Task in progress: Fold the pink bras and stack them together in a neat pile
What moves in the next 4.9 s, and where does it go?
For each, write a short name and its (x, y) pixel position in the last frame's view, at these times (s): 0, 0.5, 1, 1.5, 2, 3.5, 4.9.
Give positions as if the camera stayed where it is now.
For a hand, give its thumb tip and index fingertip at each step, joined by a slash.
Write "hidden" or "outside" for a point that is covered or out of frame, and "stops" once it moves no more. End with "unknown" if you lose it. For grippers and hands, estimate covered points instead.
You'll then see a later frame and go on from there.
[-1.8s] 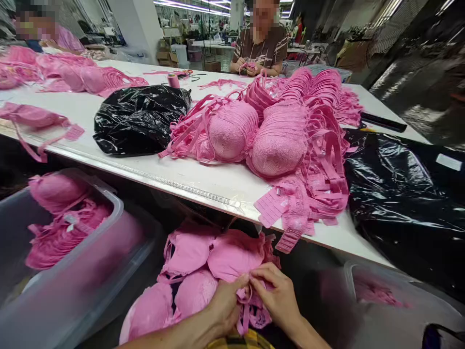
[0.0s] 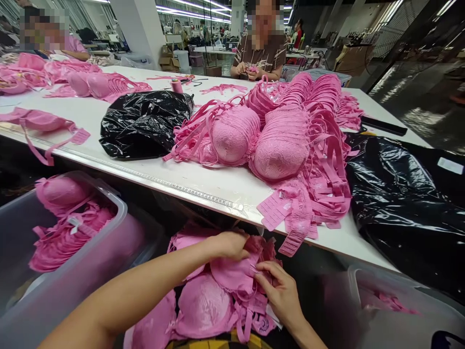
pink lace bra: (222, 269) (212, 275) (211, 284) (209, 286) (210, 287) (213, 293) (213, 299)
left hand: (255, 259)/(252, 249) (250, 263)/(244, 265) (248, 271)/(241, 275) (246, 270)/(239, 274) (248, 268)/(240, 271) (254, 268)/(241, 273) (252, 268)/(247, 279)
right hand: (257, 272)/(254, 271) (252, 272)/(248, 272) (255, 286)/(252, 278) (255, 283)/(247, 280) (253, 282)/(249, 273) (251, 279)/(251, 281) (245, 283)/(247, 290)

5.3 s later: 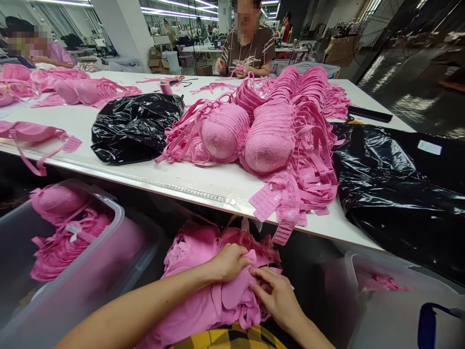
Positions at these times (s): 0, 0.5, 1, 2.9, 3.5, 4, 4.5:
pink lace bra: (211, 293) (213, 294) (213, 292) (231, 274) (237, 273) stops
left hand: (250, 259)/(245, 270) (248, 261)/(244, 270) (248, 257)/(244, 266) (226, 273)/(230, 271) (227, 267)/(236, 269) (224, 271)/(228, 271) (225, 262)/(231, 268)
right hand: (250, 284)/(246, 276) (246, 280)/(250, 286) (248, 273)/(247, 276) unknown

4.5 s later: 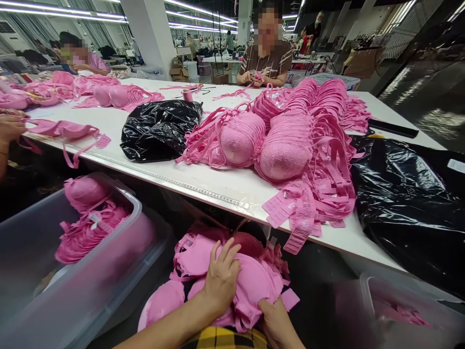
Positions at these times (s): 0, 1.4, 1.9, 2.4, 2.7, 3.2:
pink lace bra: (244, 276) (241, 273) (238, 273) (241, 269) (241, 267) (233, 266)
left hand: (234, 264)/(239, 272) (236, 267)/(242, 267) (237, 267)/(235, 260) (243, 262)/(235, 255) (248, 261)/(247, 256) (238, 259)/(238, 247)
right hand: (255, 297)/(250, 270) (259, 284)/(249, 271) (260, 275)/(254, 261) (267, 269)/(265, 282) (270, 274)/(269, 275) (264, 267)/(260, 261)

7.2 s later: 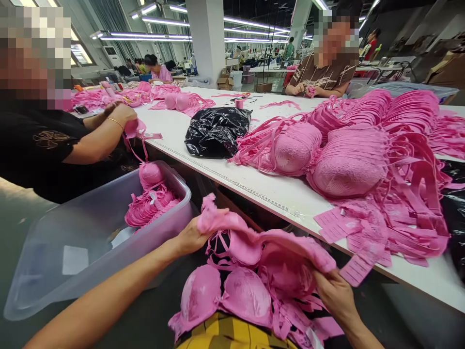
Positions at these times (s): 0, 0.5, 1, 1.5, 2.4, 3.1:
pink lace bra: (262, 248) (241, 292) (234, 282) (231, 287) (225, 300) (228, 293)
left hand: (219, 234)/(225, 219) (194, 301)/(203, 302) (181, 278)/(185, 279) (176, 275)/(180, 267) (185, 326)/(199, 312) (234, 238)/(228, 242)
right hand: (303, 268)/(302, 264) (288, 311)/(281, 319) (293, 314)/(285, 319) (288, 312)/(283, 325) (242, 299)/(231, 282) (308, 285)/(303, 288)

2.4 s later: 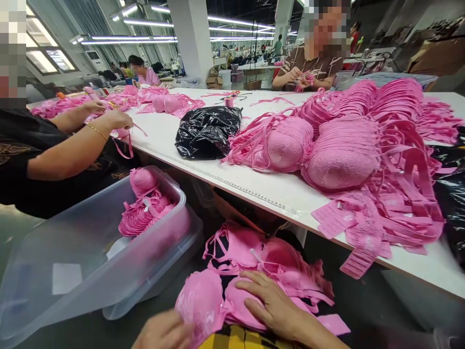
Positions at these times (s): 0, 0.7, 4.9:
pink lace bra: (225, 302) (233, 287) (233, 287)
pink lace bra: (260, 254) (261, 249) (252, 237)
left hand: (185, 335)/(199, 319) (231, 238)/(226, 242) (296, 292)/(292, 239)
right hand: (243, 301)/(231, 284) (308, 280)/(304, 282) (296, 257)/(282, 236)

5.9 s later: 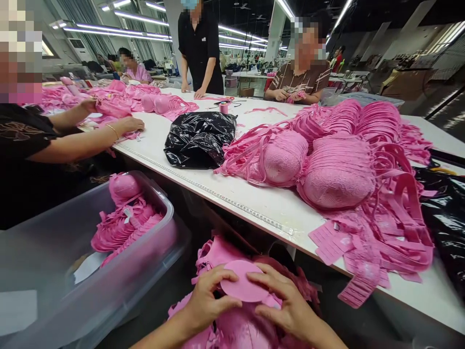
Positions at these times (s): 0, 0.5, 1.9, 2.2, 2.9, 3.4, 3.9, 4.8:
pink oval bra pad: (243, 280) (234, 289) (241, 287) (244, 291) (232, 296) (221, 263) (216, 259) (213, 251)
pink lace bra: (243, 257) (243, 257) (243, 257) (243, 257) (243, 257) (232, 269) (232, 269) (229, 260)
left hand: (243, 306)/(237, 284) (245, 319)/(239, 293) (233, 292)/(240, 294) (237, 305)/(244, 290) (233, 300)/(238, 288) (200, 248)/(206, 250) (202, 249)/(207, 250) (205, 248)/(210, 247)
right hand: (256, 306)/(247, 273) (249, 299)/(244, 286) (241, 285)/(234, 286) (244, 284)/(237, 281) (235, 299)/(232, 300) (227, 257)/(225, 262) (217, 249)/(219, 255) (210, 247)/(210, 245)

